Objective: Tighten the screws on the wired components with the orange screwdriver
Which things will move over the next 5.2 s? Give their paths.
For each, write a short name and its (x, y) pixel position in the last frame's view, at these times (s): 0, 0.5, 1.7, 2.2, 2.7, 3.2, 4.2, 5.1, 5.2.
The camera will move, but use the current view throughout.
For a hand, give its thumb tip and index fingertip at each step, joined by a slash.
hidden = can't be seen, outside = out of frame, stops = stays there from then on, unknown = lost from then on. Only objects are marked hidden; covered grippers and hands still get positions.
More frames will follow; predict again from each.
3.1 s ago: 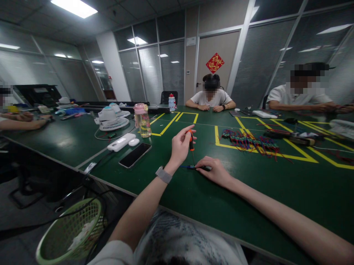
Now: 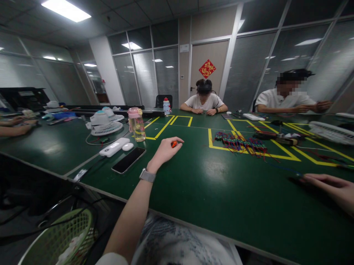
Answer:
small wired component: (299, 176) (296, 181) (302, 151) (269, 146) (265, 146) stops
small wired component: (217, 136) (217, 136) (217, 136) (217, 136) (217, 136) (217, 136) (218, 136) (207, 139) (204, 139)
right hand: (308, 180)/(308, 178) (306, 188)/(304, 184) (308, 154)/(307, 155) (271, 147)/(273, 150) (272, 147)/(268, 148) (273, 146)/(269, 148) (226, 136)/(220, 133) (208, 136)/(211, 139) (205, 136)/(209, 138)

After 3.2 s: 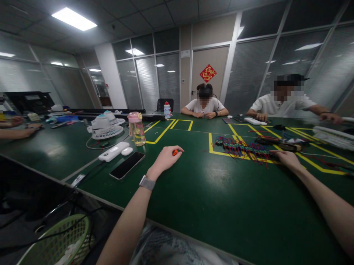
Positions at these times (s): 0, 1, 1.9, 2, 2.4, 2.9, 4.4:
orange and black screwdriver: (175, 152) (175, 152) (176, 152) (176, 152) (172, 147) (176, 157) (184, 153)
small wired component: (218, 141) (218, 141) (206, 144) (204, 144) (184, 155) (184, 178) (186, 178)
left hand: (181, 152)/(185, 152) (181, 152)/(185, 152) (182, 152)/(185, 152) (182, 153)/(186, 152) (178, 145)/(181, 144) (173, 135)/(176, 144) (186, 142)/(192, 144)
right hand: (276, 152)/(272, 153) (227, 141)/(221, 138) (208, 141)/(211, 143) (205, 141)/(209, 142) (192, 157)/(191, 158) (187, 181)/(187, 182) (189, 181)/(186, 179)

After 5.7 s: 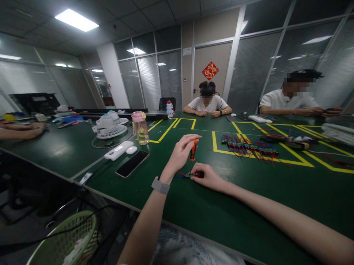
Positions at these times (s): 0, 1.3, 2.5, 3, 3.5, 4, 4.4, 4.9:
left hand: (196, 142)/(202, 139) (192, 144)/(197, 135) (194, 146)/(195, 140) (193, 146)/(197, 139) (193, 146)/(193, 139) (191, 144)/(195, 139) stops

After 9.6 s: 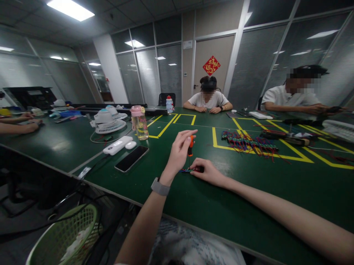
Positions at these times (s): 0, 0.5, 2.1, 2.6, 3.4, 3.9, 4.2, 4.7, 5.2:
right hand: (192, 173)/(190, 172) (192, 173)/(190, 172) (206, 159)/(204, 162) unknown

